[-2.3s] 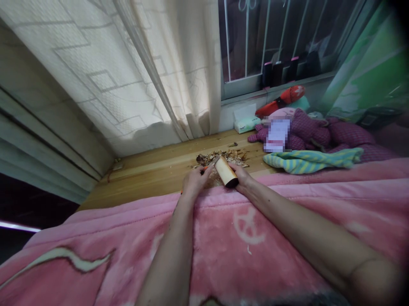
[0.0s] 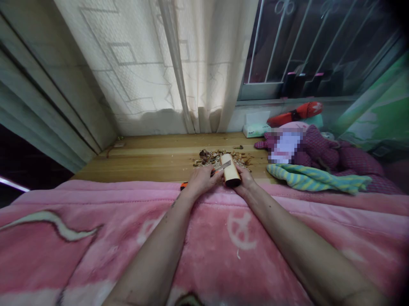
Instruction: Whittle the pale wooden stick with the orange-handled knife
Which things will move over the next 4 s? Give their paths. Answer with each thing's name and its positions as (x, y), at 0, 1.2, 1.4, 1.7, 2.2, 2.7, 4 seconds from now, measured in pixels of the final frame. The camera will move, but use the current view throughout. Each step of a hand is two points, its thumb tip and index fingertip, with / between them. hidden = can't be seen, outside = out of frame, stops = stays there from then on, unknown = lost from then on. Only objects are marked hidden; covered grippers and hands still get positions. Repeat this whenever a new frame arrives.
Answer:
left hand: (223, 172)/(215, 175) (217, 165)/(210, 172) (222, 171)/(214, 179) (222, 170)/(214, 178) (217, 164)/(210, 171) (220, 170)/(213, 178) (215, 164)/(209, 172)

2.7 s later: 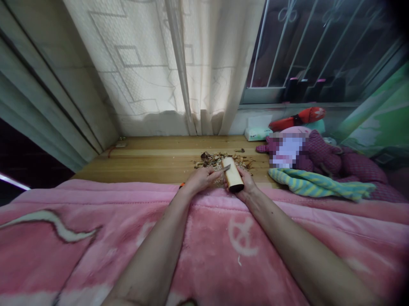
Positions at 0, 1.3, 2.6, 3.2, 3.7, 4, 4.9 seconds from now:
left hand: (222, 173)/(214, 181) (217, 167)/(211, 175) (221, 171)/(214, 179) (219, 167)/(213, 175) (218, 167)/(211, 175) (215, 165)/(208, 173) (218, 167)/(211, 175)

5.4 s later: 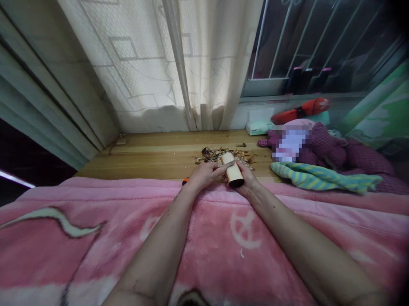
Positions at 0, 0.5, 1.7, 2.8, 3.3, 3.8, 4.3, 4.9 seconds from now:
orange-handled knife: (209, 172) (201, 169) (203, 169) (208, 171) (204, 169) (203, 169) (207, 170) (201, 168)
left hand: (226, 168)/(218, 175) (218, 161)/(210, 169) (219, 163)/(212, 171) (224, 169)/(216, 176) (220, 164)/(212, 171) (220, 163)/(212, 170) (223, 167)/(215, 173) (216, 160)/(208, 168)

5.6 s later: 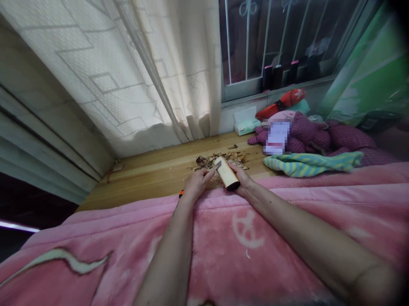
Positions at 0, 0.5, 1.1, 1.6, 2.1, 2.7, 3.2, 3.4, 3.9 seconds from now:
orange-handled knife: (202, 178) (206, 182) (209, 185) (209, 187) (205, 183) stops
left hand: (214, 172)/(210, 179) (220, 178)/(216, 186) (223, 184)/(217, 190) (225, 185)/(219, 191) (220, 178)/(214, 184) (219, 177)/(213, 182) (221, 177)/(213, 183) (222, 180)/(215, 186) (219, 176)/(211, 182)

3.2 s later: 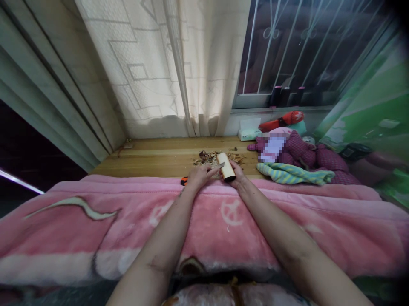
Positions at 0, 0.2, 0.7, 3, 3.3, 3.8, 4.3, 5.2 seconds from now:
left hand: (218, 169)/(210, 174) (219, 172)/(211, 177) (217, 168)/(209, 173) (217, 167)/(208, 174) (214, 163)/(206, 170) (216, 168)/(208, 175) (213, 162)/(205, 169) (216, 165)/(207, 173)

